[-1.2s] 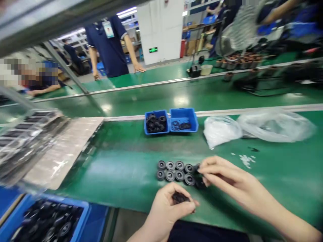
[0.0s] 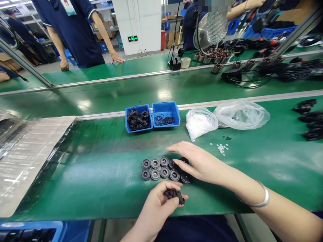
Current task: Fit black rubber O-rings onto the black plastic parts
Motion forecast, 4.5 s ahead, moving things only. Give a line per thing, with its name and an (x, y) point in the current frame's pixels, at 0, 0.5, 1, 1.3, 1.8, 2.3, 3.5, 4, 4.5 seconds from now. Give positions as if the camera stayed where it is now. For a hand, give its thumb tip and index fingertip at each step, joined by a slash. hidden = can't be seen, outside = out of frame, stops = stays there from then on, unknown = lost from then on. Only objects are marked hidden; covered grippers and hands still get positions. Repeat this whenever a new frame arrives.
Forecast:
handful of small black parts: (174, 195) (174, 195) (176, 195) (179, 195) (176, 195) (169, 196) (166, 197) (157, 194) (153, 189)
left hand: (182, 198)/(181, 192) (182, 197)/(181, 191) (185, 198)/(183, 192) (187, 199)/(184, 191) (181, 198)/(179, 191) (178, 199)/(176, 193) (166, 205)/(166, 190) (161, 198)/(159, 186) (155, 191)/(154, 183)
right hand: (177, 162)/(166, 153) (178, 158)/(167, 152) (187, 184)/(178, 159) (186, 181)/(177, 159) (187, 221)/(177, 188) (189, 178)/(183, 175) (170, 210)/(162, 188) (167, 165)/(160, 162) (165, 165)/(160, 162)

